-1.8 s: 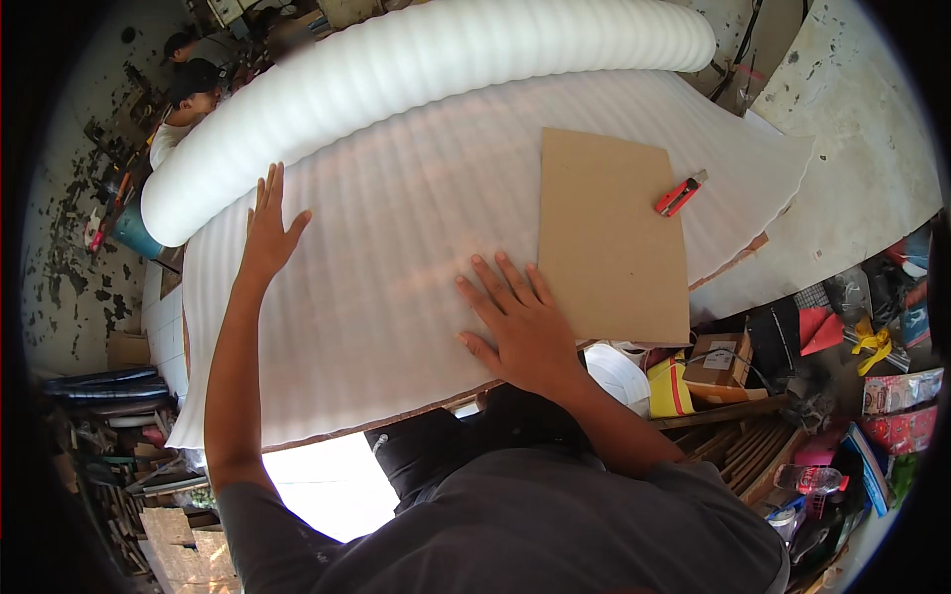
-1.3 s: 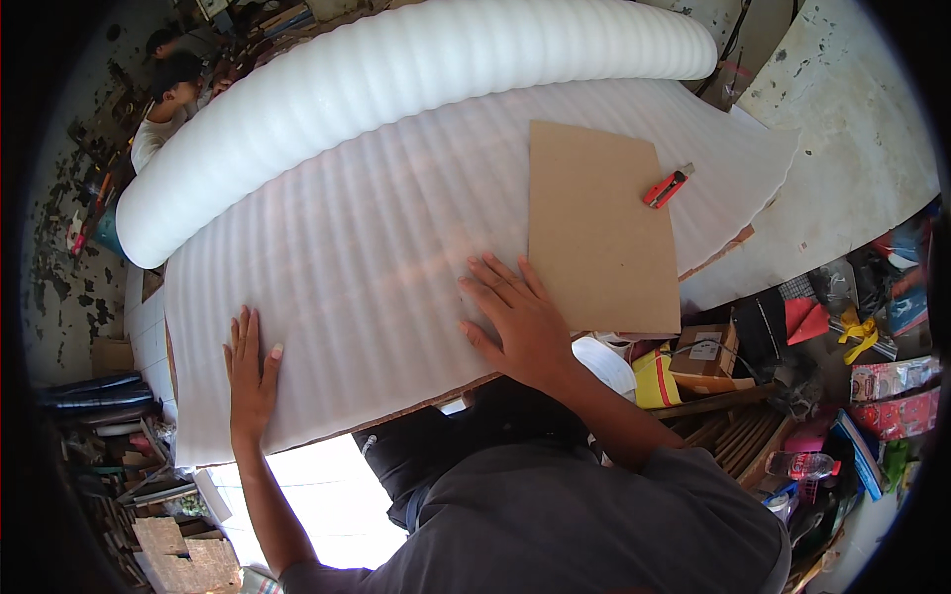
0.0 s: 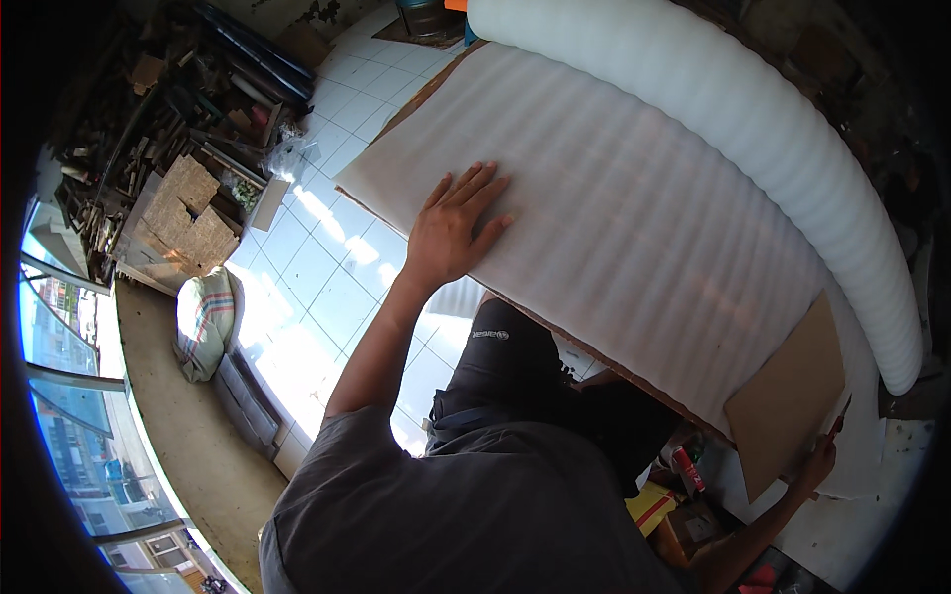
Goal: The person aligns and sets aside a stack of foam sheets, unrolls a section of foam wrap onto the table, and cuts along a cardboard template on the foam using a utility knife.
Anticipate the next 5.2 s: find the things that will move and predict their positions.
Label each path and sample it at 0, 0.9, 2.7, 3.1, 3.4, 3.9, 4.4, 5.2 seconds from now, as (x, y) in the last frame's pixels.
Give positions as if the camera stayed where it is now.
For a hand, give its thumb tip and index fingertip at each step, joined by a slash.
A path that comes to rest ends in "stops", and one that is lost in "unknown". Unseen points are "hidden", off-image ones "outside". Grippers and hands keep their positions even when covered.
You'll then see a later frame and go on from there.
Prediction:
brown cardboard template: (788, 398) (784, 390) (461, 171) (455, 164) stops
red utility knife: (837, 425) (833, 433) (529, 132) (500, 157) (477, 182) stops
left hand: (502, 217)/(499, 177) (497, 214)/(492, 182) (387, 229)/(347, 220) (385, 202)/(330, 203) (386, 195)/(341, 199) (376, 194)/(345, 188) stops
right hand: (825, 429)/(834, 431) (806, 420)/(815, 434) (522, 160)/(539, 157) (512, 183)/(530, 179) (508, 195)/(508, 169) (503, 196)/(503, 162) stops

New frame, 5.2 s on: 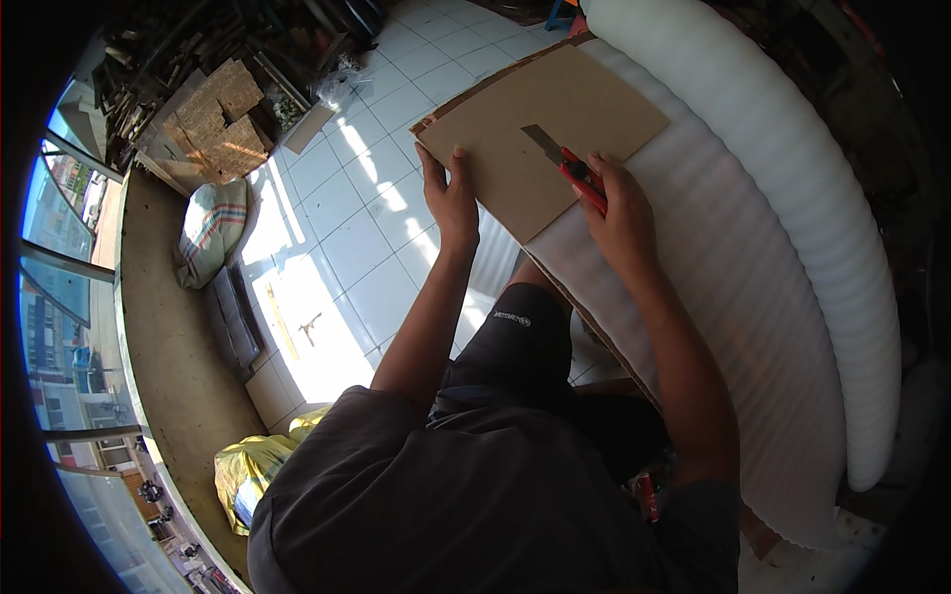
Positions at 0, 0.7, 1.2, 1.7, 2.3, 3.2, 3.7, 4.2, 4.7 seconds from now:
red utility knife: (575, 171) (578, 170) (578, 172) (576, 172) (579, 171) (580, 165) (610, 141) (612, 144) (658, 145)
left hand: (458, 147)/(423, 135) (467, 156)/(424, 144) (466, 153)/(423, 142) (463, 154)/(423, 142) (460, 153)/(420, 139) (463, 154)/(411, 140) (515, 96)/(513, 76) (590, 94)/(583, 82) (597, 105)/(589, 80)
right hand: (583, 190)/(596, 156) (589, 191)/(598, 159) (591, 193)/(602, 158) (588, 194)/(601, 160) (586, 193)/(598, 161) (586, 189)/(597, 162) (598, 165)/(603, 180) (594, 160)/(592, 171) (629, 147)/(617, 161)

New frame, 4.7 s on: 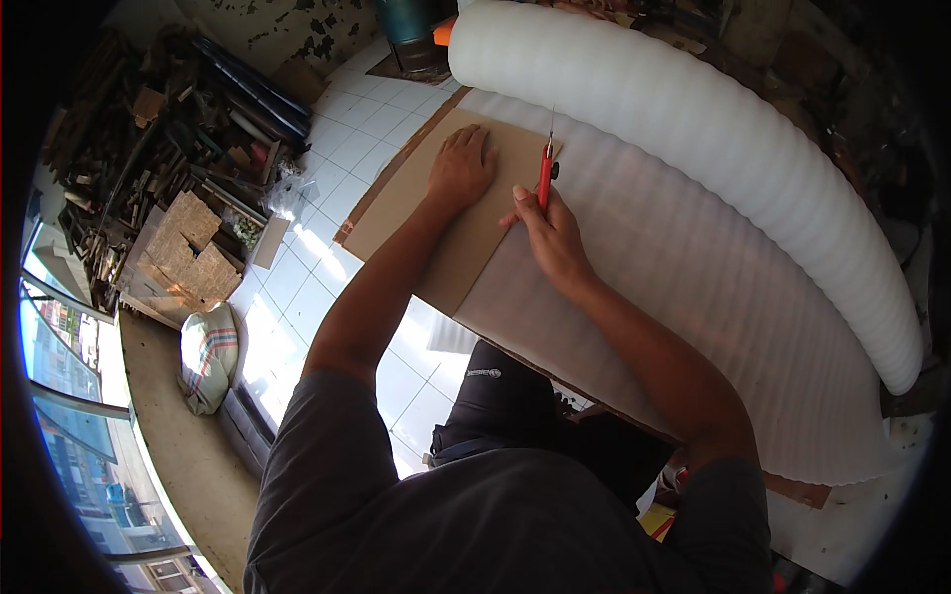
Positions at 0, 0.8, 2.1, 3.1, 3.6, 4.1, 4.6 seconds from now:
red utility knife: (547, 169) (496, 100) (483, 106) (512, 114) (531, 119) (549, 124) (570, 132)
left hand: (493, 149)/(480, 128) (498, 148)/(489, 130) (500, 149)/(490, 129) (499, 148)/(488, 129) (520, 156)/(486, 126) (529, 166)/(487, 126) (529, 165)/(486, 126)
right hand: (516, 185)/(517, 199) (510, 101)/(503, 91) (497, 104)/(491, 100) (531, 114)/(521, 108) (549, 120)/(539, 113) (568, 127)/(558, 119) (592, 136)/(580, 131)

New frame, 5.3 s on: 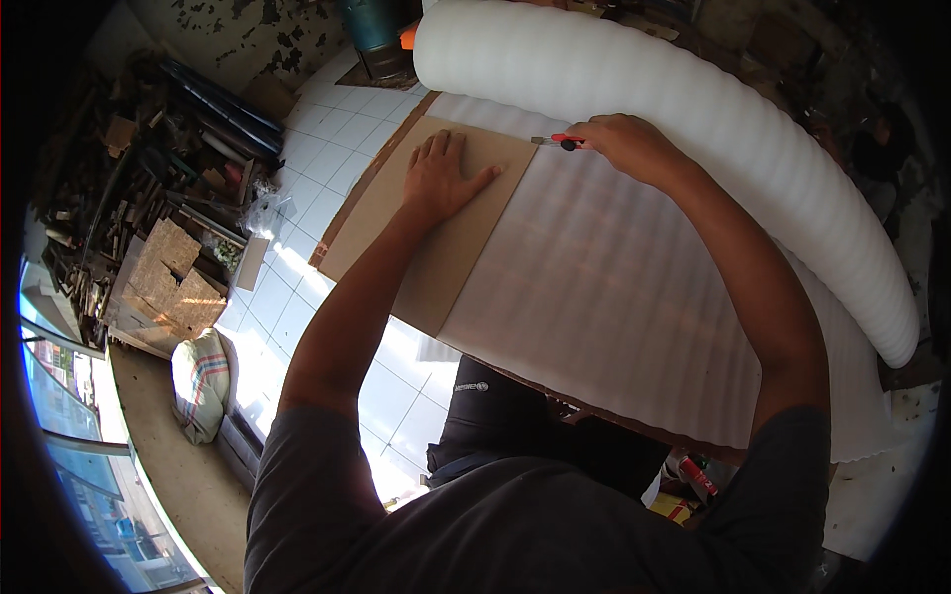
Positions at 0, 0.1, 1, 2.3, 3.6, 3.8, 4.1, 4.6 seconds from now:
red utility knife: (566, 141) (567, 142) (575, 148) (569, 169) (563, 168) (562, 171) (555, 175) (543, 169)
right hand: (584, 144)/(578, 141) (585, 145)/(580, 142) (600, 150)/(588, 146) (554, 174)/(568, 165) (548, 168)/(563, 163) (548, 170)/(563, 163) (538, 175)/(553, 167) (520, 164)/(543, 163)

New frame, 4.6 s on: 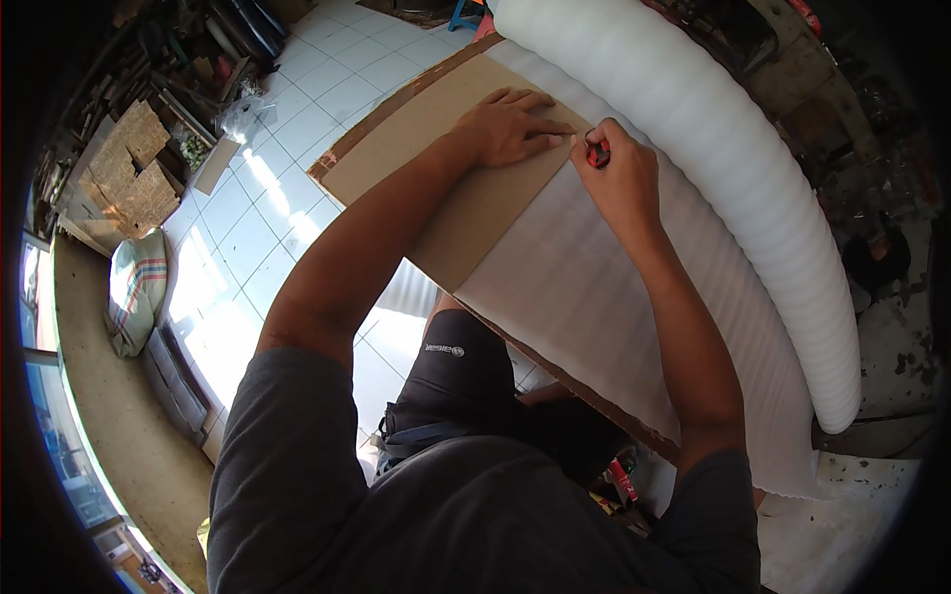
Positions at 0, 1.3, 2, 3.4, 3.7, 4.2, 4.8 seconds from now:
red utility knife: (596, 151) (513, 214) (481, 248) (442, 305) (418, 320) (411, 331) (405, 368)
right hand: (575, 138)/(597, 145) (472, 227)/(510, 223) (427, 285)/(465, 260) (379, 348)/(416, 326) (361, 375)/(390, 348) (351, 391)/(380, 370) (354, 426)/(383, 400)

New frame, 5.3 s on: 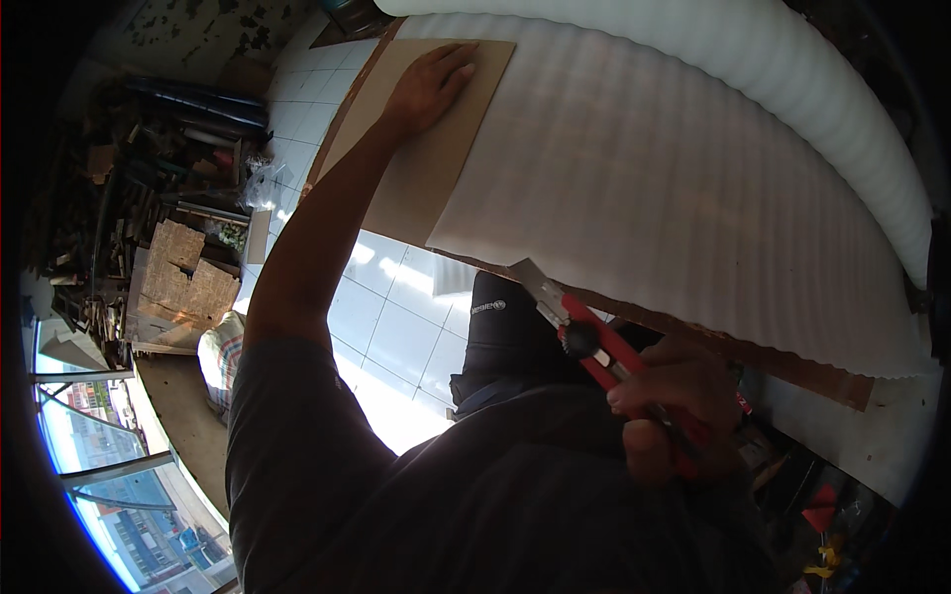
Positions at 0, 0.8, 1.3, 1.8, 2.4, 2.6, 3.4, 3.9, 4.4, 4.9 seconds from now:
brown cardboard template: (412, 135) (409, 130) (409, 130) (409, 130) (406, 129) (406, 128) (400, 127) (392, 133) (376, 156) (362, 165)
red utility knife: (597, 345) (715, 269) (718, 265) (715, 266) stops
left hand: (474, 70)/(483, 47) (373, 72)/(379, 72) (320, 216)/(329, 214) (308, 209)/(318, 206) (320, 218)/(311, 202) (309, 222)/(309, 206) (325, 183)/(320, 161) (322, 196)/(301, 180) (304, 220)/(280, 206) (273, 245)/(275, 232)
right hand: (601, 421)/(619, 383) (708, 305)/(715, 286) (716, 307)/(720, 287) (711, 308)/(718, 288) stops

